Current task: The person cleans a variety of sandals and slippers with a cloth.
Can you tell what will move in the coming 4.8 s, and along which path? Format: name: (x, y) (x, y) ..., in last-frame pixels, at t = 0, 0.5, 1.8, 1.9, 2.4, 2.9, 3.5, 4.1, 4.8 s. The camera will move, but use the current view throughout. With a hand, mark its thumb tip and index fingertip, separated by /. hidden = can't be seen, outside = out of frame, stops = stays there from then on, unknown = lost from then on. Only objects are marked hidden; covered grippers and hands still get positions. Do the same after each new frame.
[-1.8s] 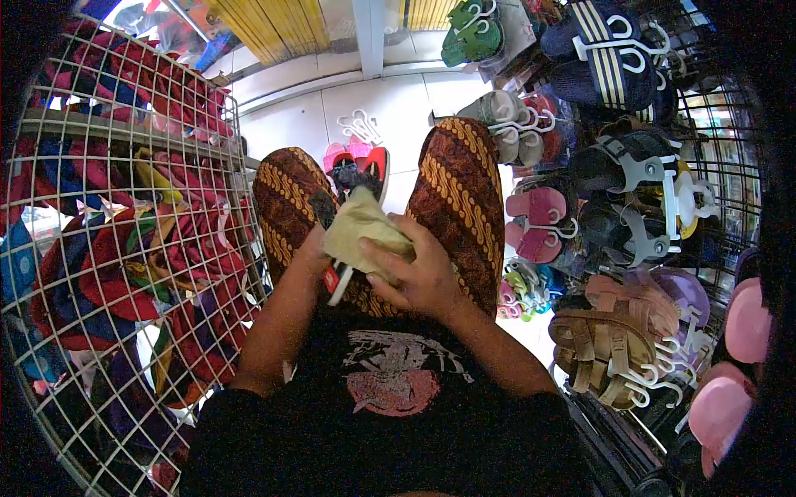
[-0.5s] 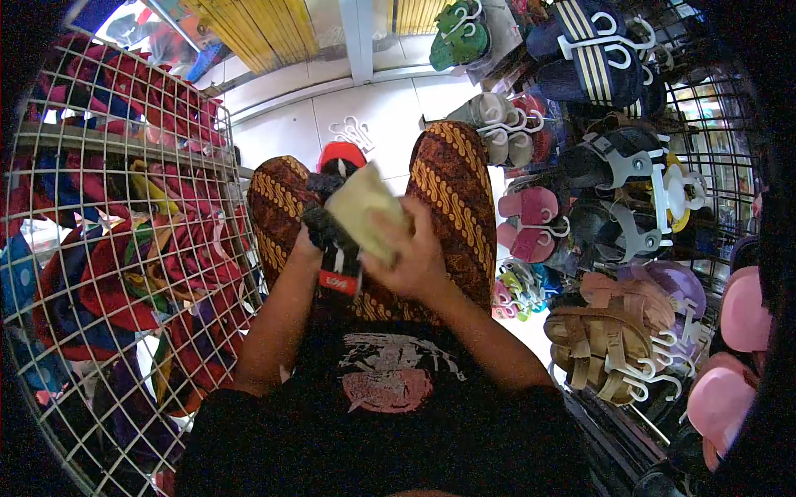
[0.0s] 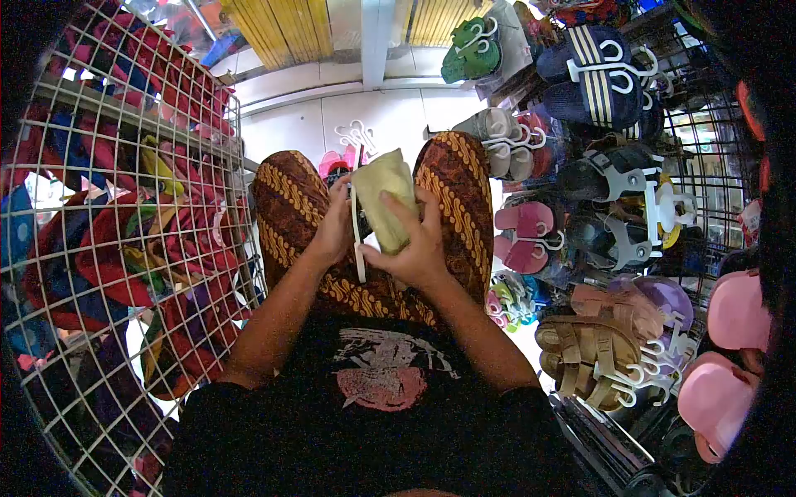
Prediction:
folded yellow-green cloth: (386, 199) (385, 252) (364, 167) (366, 163) (360, 142) (357, 138) (354, 124) (328, 141) (333, 158)
black and red strapped sandal: (358, 224) (312, 191) (341, 199) stops
left hand: (342, 185)/(365, 182) (282, 164)/(310, 167) (325, 114)/(332, 126) (327, 111)/(333, 122) (348, 108)/(359, 127) (351, 110)/(356, 119) (339, 95)/(356, 105) (331, 116)/(342, 106) (341, 127)/(344, 134)
right hand: (377, 232)/(389, 190) (385, 278)/(390, 215) (348, 151)/(356, 170) (348, 149)/(356, 167) (361, 115)/(348, 132) (367, 120)/(359, 134) (368, 106)/(363, 112) (553, 253)/(559, 253) (545, 251)/(549, 252)

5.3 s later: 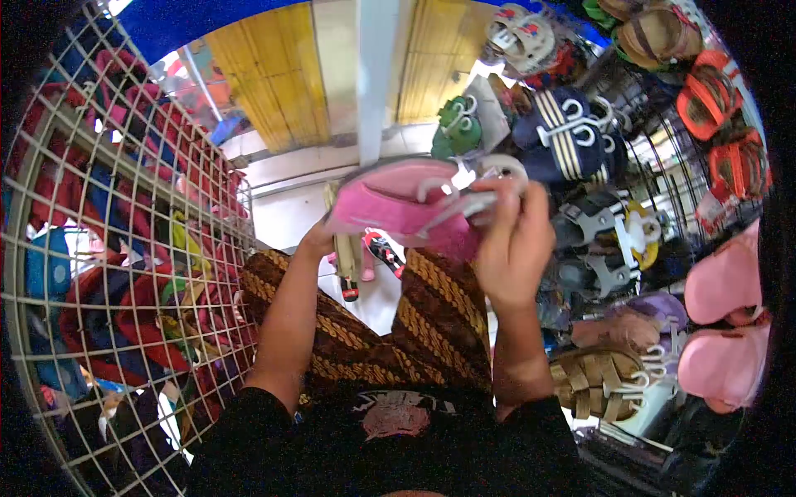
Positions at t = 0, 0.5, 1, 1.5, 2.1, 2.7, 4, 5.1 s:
folded yellow-green cloth: (343, 246) (325, 198) (316, 183) (332, 206) (343, 214) (380, 218) (476, 346) (482, 370)
pink slide sandal: (398, 199) (356, 215) (344, 194) (318, 185) (335, 186) (361, 193) (419, 268) (448, 326)
pink slide sandal with white hanger: (438, 229) (389, 233) (387, 238) (384, 248) (357, 232) stops
left hand: (349, 207)/(363, 210) (341, 200)/(348, 199) (334, 179)/(341, 181) (308, 170)/(318, 169) (325, 169)/(335, 172) (354, 185)/(356, 183) (429, 257)/(428, 230) (474, 288)/(476, 285)
right hand: (499, 191)/(493, 190) (397, 158)/(394, 167) (380, 166)/(379, 178) (379, 172)/(389, 175) (379, 172)/(385, 181) (367, 169)/(350, 185) (480, 345)/(464, 328) (484, 390)/(483, 365)

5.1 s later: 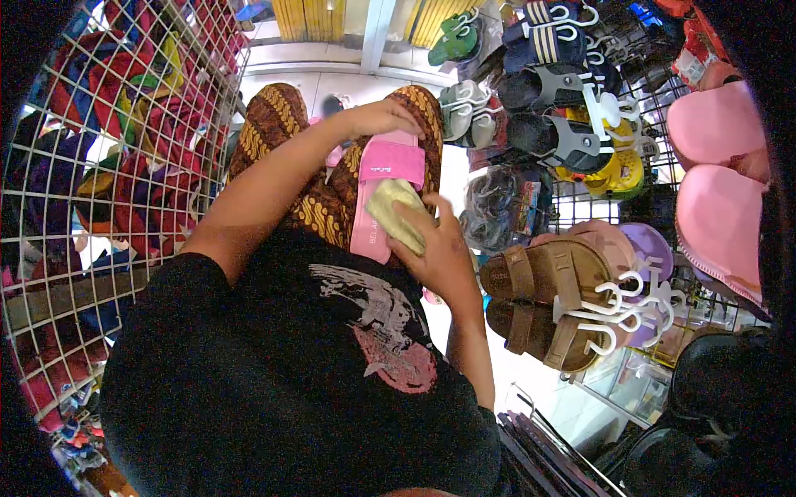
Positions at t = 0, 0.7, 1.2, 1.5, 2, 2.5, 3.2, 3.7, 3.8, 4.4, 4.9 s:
folded yellow-green cloth: (398, 214) (397, 211) (390, 238) (382, 216) (386, 231) (395, 212) (397, 219) (389, 223) (392, 237) (382, 217) (391, 208)
left hand: (417, 134)/(422, 139) (425, 111)/(433, 132) (422, 111)/(429, 131) (422, 110)/(430, 131) (423, 111)/(433, 131) (424, 107)/(435, 131) stops
right hand: (396, 246)/(401, 208) (395, 240)/(399, 205) (402, 269)/(392, 238) (386, 249)/(387, 218) (392, 260)/(388, 232) (393, 245)/(392, 216) (397, 253)/(395, 220) (394, 252)/(390, 219) (399, 269)/(391, 236) (389, 249)/(386, 214) (391, 235)/(396, 205)

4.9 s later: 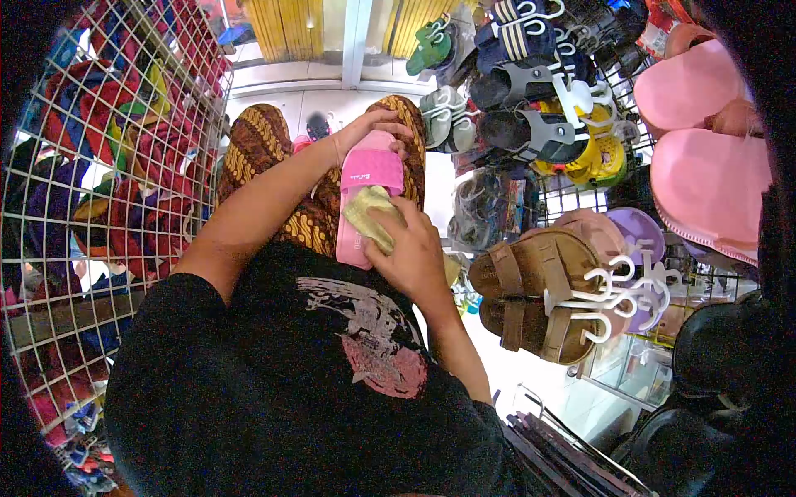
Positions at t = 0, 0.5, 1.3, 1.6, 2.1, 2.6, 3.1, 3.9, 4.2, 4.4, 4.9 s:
folded yellow-green cloth: (373, 216) (377, 211) (397, 207) (389, 198) (383, 189) (376, 183) (386, 201) (391, 197) (392, 202) stops
pink slide sandal: (369, 190) (369, 190) (390, 181) (387, 178) (385, 177) (384, 172) (382, 183) (387, 184) (377, 188) (382, 187) (386, 187)
left hand: (396, 112)/(409, 137) (378, 102)/(405, 129) (380, 101)/(394, 113) (381, 106)/(405, 116) (379, 100)/(404, 115) (380, 104)/(403, 117) (364, 149)/(375, 145) (375, 145)/(378, 142) (361, 159)/(378, 150) (372, 161)/(379, 156) (376, 137)/(382, 149)
right hand: (375, 243)/(378, 212) (369, 224)/(380, 198) (391, 244)/(395, 216) (381, 220)/(384, 193) (374, 211)/(381, 175) (371, 201)/(377, 155) (366, 231)/(388, 194) (379, 228)/(390, 191) (394, 237)/(395, 198) (390, 229)/(402, 189) (395, 238)/(404, 204)

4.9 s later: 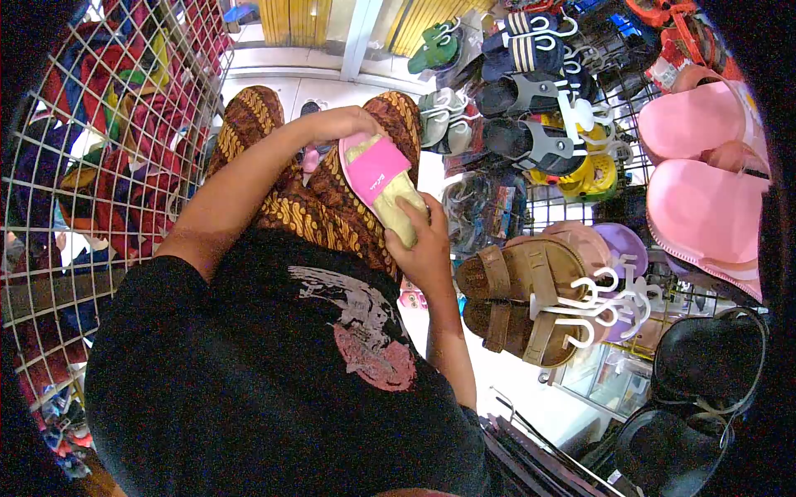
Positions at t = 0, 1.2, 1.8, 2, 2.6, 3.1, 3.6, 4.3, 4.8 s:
folded yellow-green cloth: (394, 199) (383, 161) (351, 155) (357, 175) (355, 149) (387, 46) (386, 142) (340, 105) (337, 104)
pink slide sandal: (383, 181) (378, 168) (353, 151) (357, 168) (339, 170) (304, 137) (312, 114) (317, 125) (318, 125)
left hand: (378, 131)/(382, 144) (353, 84)/(399, 114) (387, 78)/(410, 108) (393, 86)/(414, 122) (355, 87)/(388, 129) (297, 57)/(349, 103) (322, 62)/(349, 79) (321, 71)/(343, 84) (323, 69)/(345, 86)
right hand: (389, 233)/(401, 200) (373, 184)/(396, 176) (411, 152)/(428, 146) (406, 104)/(414, 113) (386, 72)/(392, 93) (444, 20)/(439, 39) (417, 95)/(429, 101) (334, 139)/(336, 101) (343, 132)/(349, 96)

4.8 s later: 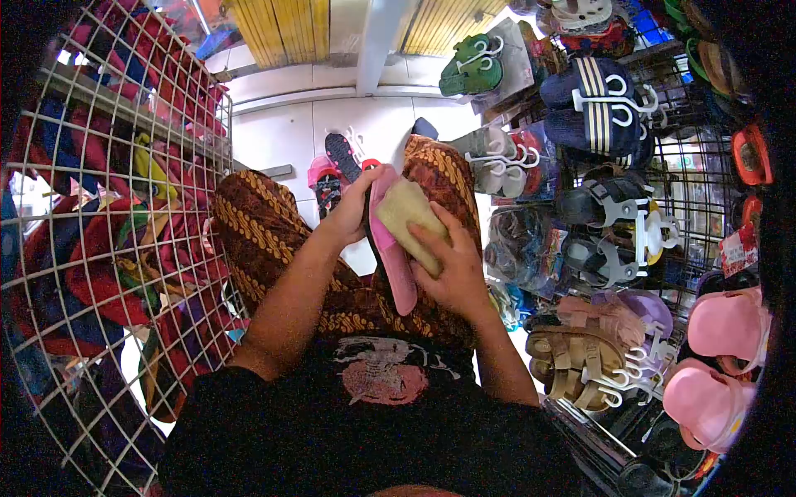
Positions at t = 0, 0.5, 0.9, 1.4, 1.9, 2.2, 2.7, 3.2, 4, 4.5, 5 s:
folded yellow-green cloth: (412, 222) (417, 200) (409, 199) (406, 201) (404, 201) (441, 217) (408, 235) (428, 230) (395, 283) (415, 282) (396, 278)
pink slide sandal: (391, 239) (403, 254) (400, 254) (400, 255) (400, 258) (396, 244) stops
left hand: (378, 164)/(406, 180) (389, 182)/(402, 188) (381, 177)/(402, 182) (389, 182)/(410, 180) (381, 185)/(399, 180) (370, 173)/(396, 186) (375, 167)/(413, 177) (377, 174)/(407, 182) (383, 172)/(398, 176) stops
right hand: (425, 256)/(426, 215) (405, 234)/(443, 187) (397, 233)/(434, 188) (397, 238)/(430, 191) (393, 239)/(424, 194) (419, 227)/(450, 191) (406, 274)/(415, 224) (417, 263)/(438, 222) (410, 315)/(400, 280) (427, 313)/(415, 283) (410, 309)/(397, 279)

